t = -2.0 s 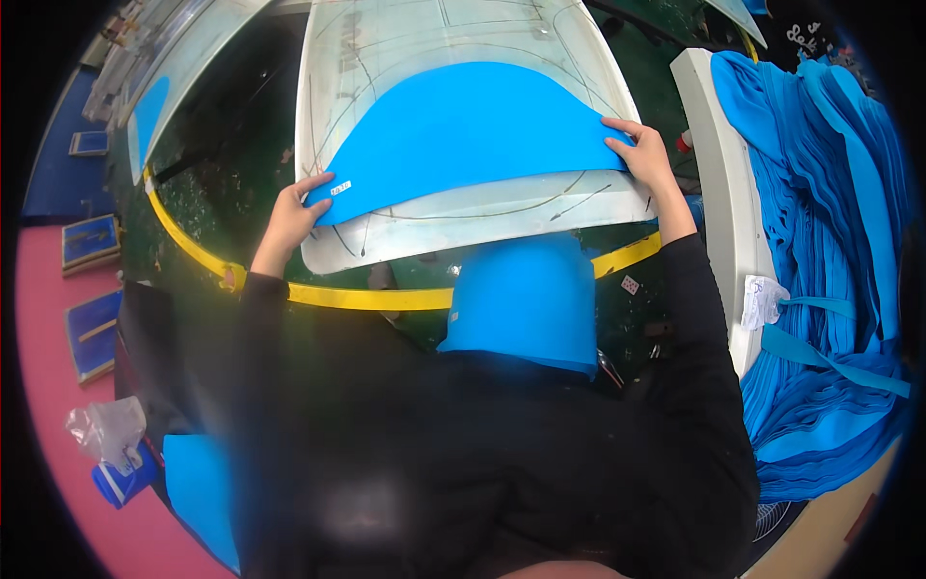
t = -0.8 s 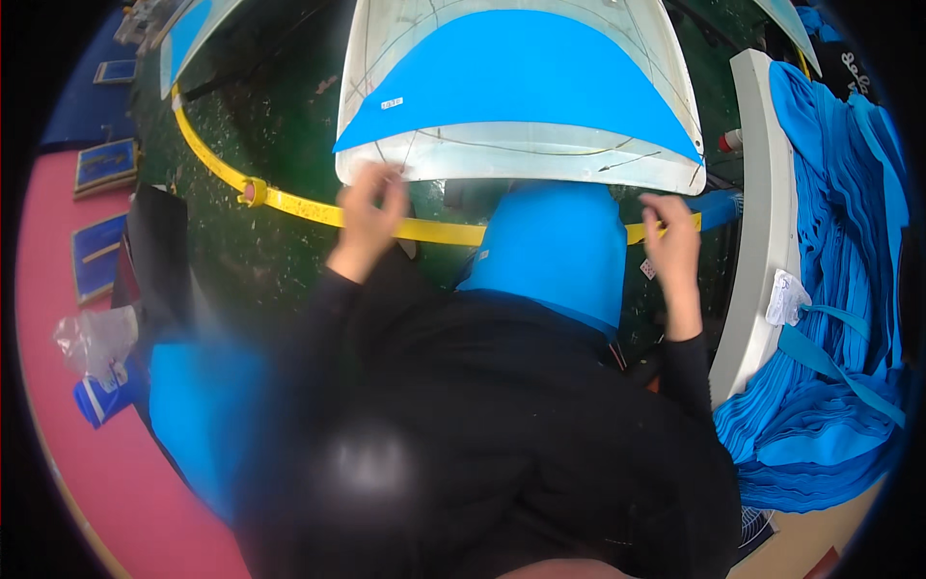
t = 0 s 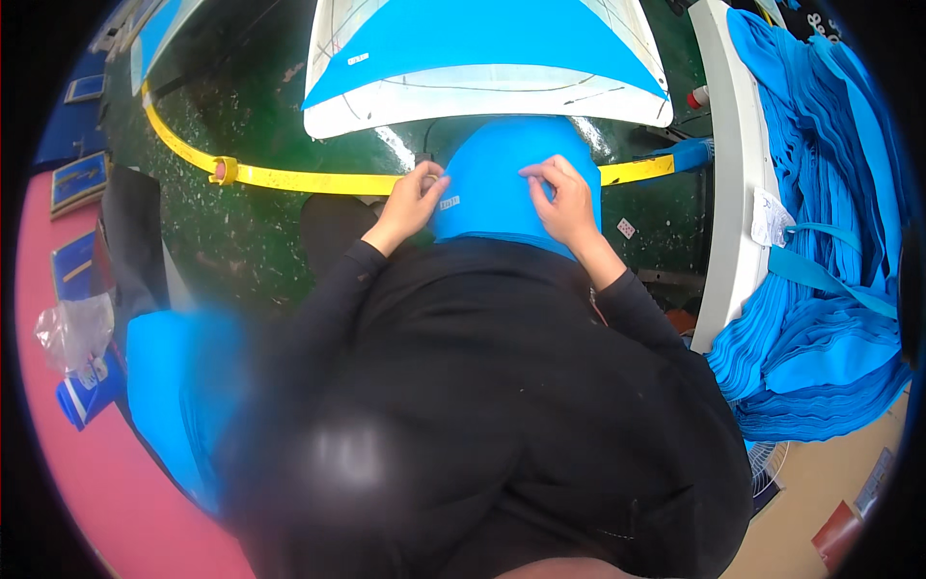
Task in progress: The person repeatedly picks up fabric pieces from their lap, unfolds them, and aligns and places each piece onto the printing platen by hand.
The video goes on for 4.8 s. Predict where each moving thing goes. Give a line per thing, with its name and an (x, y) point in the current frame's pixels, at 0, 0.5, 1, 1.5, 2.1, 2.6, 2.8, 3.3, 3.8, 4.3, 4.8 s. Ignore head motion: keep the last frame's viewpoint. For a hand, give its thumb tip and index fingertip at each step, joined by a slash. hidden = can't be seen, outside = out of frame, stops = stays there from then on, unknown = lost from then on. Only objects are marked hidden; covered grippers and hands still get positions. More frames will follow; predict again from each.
blue fabric piece: (509, 181) (523, 168) (520, 167) (504, 165) (532, 169) (517, 75) (522, 35) outside (495, 14) (496, 20) (499, 24)
left hand: (450, 187)/(444, 183) (467, 198)/(461, 195) (461, 194)/(466, 194) (435, 180)/(437, 175) (510, 188)/(517, 184) (252, 2)/outside outside outside (340, 68)/(350, 49) (338, 78)/(347, 54) (339, 80)/(348, 55)
right hand: (534, 182)/(528, 177) (477, 191)/(475, 190) (478, 194)/(474, 194) (487, 191)/(481, 191) (567, 202)/(587, 167) (710, 190)/(700, 164) (713, 102)/(704, 86) (670, 2)/outside (649, 74)/(631, 55) (652, 88)/(640, 74) (652, 93)/(641, 81)

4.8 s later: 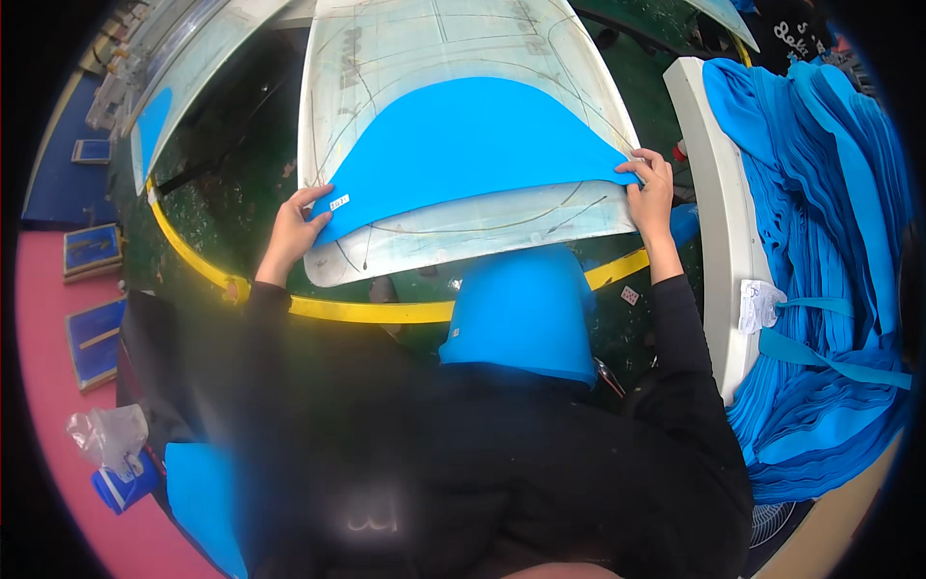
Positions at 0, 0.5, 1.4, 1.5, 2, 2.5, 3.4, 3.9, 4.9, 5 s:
blue fabric piece: (521, 313) (521, 313) (515, 284) (514, 281) (496, 286) (512, 304) (499, 311) (451, 308) (465, 169) (483, 145)
left hand: (329, 217)/(334, 189) (287, 240)/(280, 217) (465, 342)/(454, 315) (466, 344)/(457, 317) (432, 308)/(428, 297) (500, 334)/(505, 332) (375, 341)/(387, 319) (256, 299)/(261, 330) (182, 238)/(182, 194) (246, 167)/(250, 128)
right hand: (633, 182)/(621, 173) (665, 222)/(660, 212) (473, 324)/(476, 325) (473, 323)/(475, 324) (479, 324)/(480, 321) (507, 352)/(516, 301) (648, 310)/(652, 304) (629, 338)/(639, 327) (716, 157)/(695, 127) (727, 137)/(705, 105)

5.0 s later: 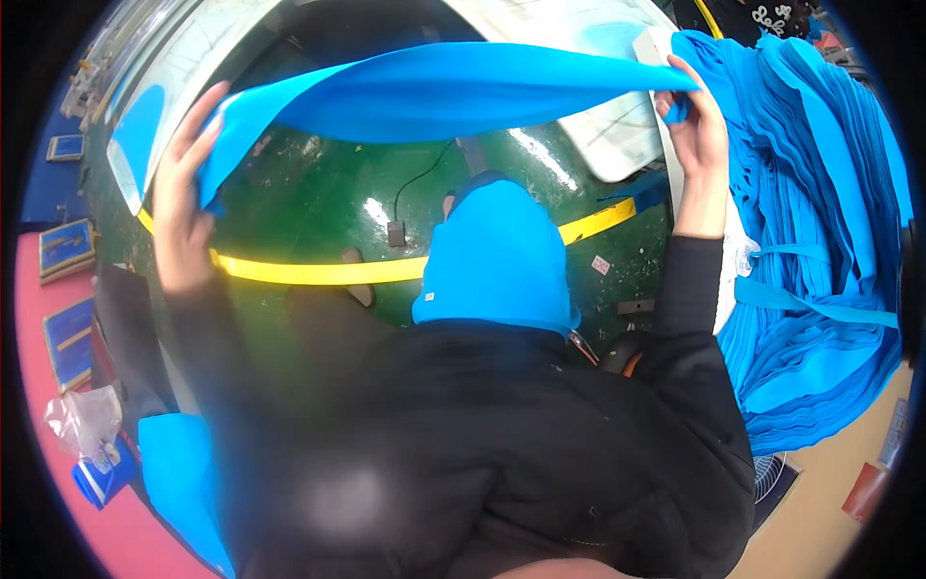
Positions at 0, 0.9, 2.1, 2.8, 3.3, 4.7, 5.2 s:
blue fabric piece: (449, 91) (430, 91) (434, 103) (424, 102) stops
blue fabric piece: (496, 261) (496, 261) (496, 261) (470, 264) (480, 252) (492, 289) (462, 273)
left hand: (218, 120)/(222, 88) (293, 169)/(298, 144) (269, 210)/(273, 175) (424, 282)/(424, 274) (434, 289)/(420, 273) (385, 308)/(400, 273) (292, 276)/(304, 253)
right hand: (689, 89)/(666, 60) (582, 113)/(562, 92) (610, 146)/(608, 141) (486, 287)/(481, 284) (443, 275)/(445, 274) (637, 278)/(629, 255) (649, 254)/(635, 225)

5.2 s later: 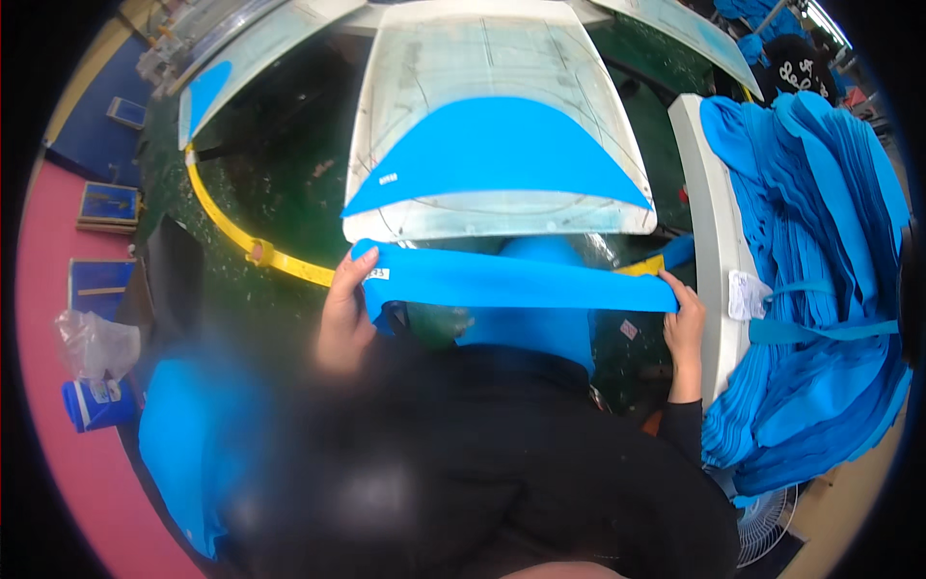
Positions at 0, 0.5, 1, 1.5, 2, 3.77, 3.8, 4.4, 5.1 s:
blue fabric piece: (514, 282) (498, 264) (498, 258) (485, 263) (474, 291) (528, 206) (528, 200) (535, 65) (508, 138)
left hand: (369, 253)/(381, 240) (342, 241)/(346, 238) (335, 237)/(337, 241) (321, 239)/(325, 239) (320, 240)/(326, 241) (280, 204)/(267, 172) (283, 200)/(270, 167) (374, 76)/(381, 58) (380, 182)/(386, 159)
right hand: (675, 300)/(664, 271) (673, 279)/(670, 252) (685, 265)/(677, 246) (667, 283)/(659, 256) (634, 298)/(628, 282) (721, 196)/(718, 179) (728, 191)/(726, 174) (688, 86)/(687, 71) (626, 175)/(623, 156)

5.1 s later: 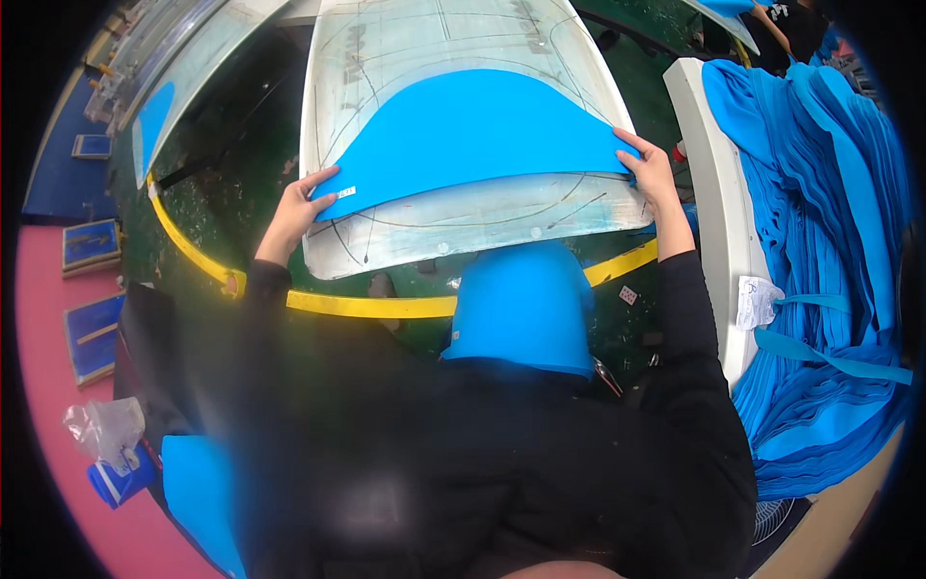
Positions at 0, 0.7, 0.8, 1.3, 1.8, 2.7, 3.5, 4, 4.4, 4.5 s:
blue fabric piece: (475, 127) (476, 137) (472, 138) (465, 144) stops
blue fabric piece: (521, 308) (521, 308) (521, 308) (521, 308) (513, 280) (516, 315) (494, 335) (419, 316) (399, 330) (402, 318)
left hand: (336, 199)/(341, 169) (332, 210)/(335, 181) (328, 215)/(330, 183) (443, 311)/(445, 292) (462, 327)/(452, 304) (494, 328)/(498, 323) (377, 380)/(391, 343) (240, 320)/(250, 344) (202, 339)/(217, 354) (206, 338)/(220, 350)
right hand: (618, 155)/(614, 132) (614, 172)/(612, 148) (616, 174)/(612, 152) (585, 261)/(577, 242) (479, 322)/(481, 314) (500, 347)/(511, 308) (662, 303)/(654, 284) (575, 314)/(567, 299) (569, 315)/(572, 302) (578, 309)/(584, 302)

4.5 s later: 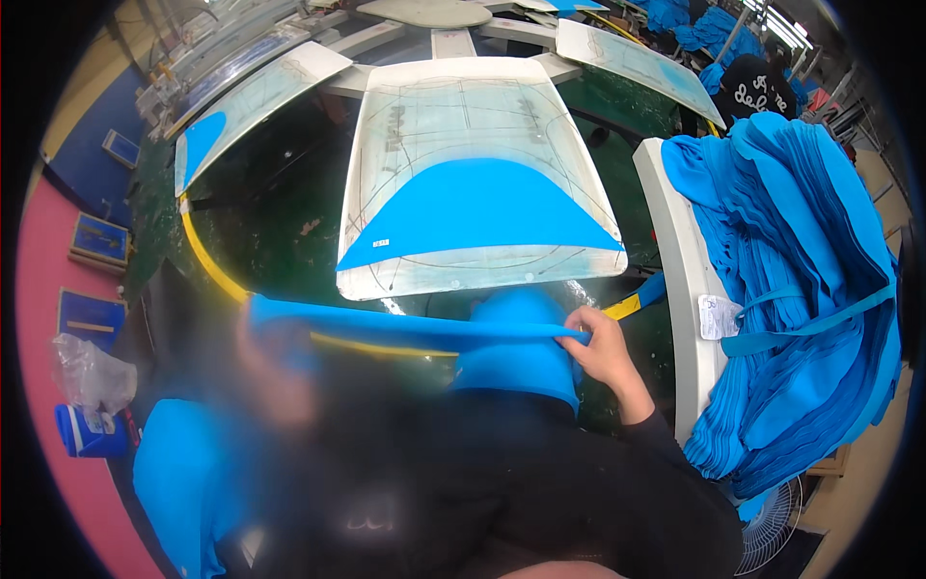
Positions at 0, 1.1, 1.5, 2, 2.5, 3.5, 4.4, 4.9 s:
blue fabric piece: (420, 329) (472, 304) (493, 250) (488, 120) (474, 201) (475, 208) stops
blue fabric piece: (518, 365) (518, 365) (518, 365) (518, 365) (518, 365) (518, 365) (518, 365) (501, 337)
left hand: (240, 315)/(254, 325) (249, 300)/(260, 280) (326, 232)/(321, 201) (347, 136)/(346, 117) (360, 242)/(365, 220) (378, 253)/(373, 218) (424, 324)/(427, 314) (451, 344)/(453, 344)
right hand: (564, 335)/(569, 328) (648, 279)/(643, 255) (690, 222)/(673, 200) (629, 125)/(623, 112) (593, 219)/(585, 206) (565, 223)/(564, 205) (593, 260)/(613, 237) (499, 356)/(499, 349)

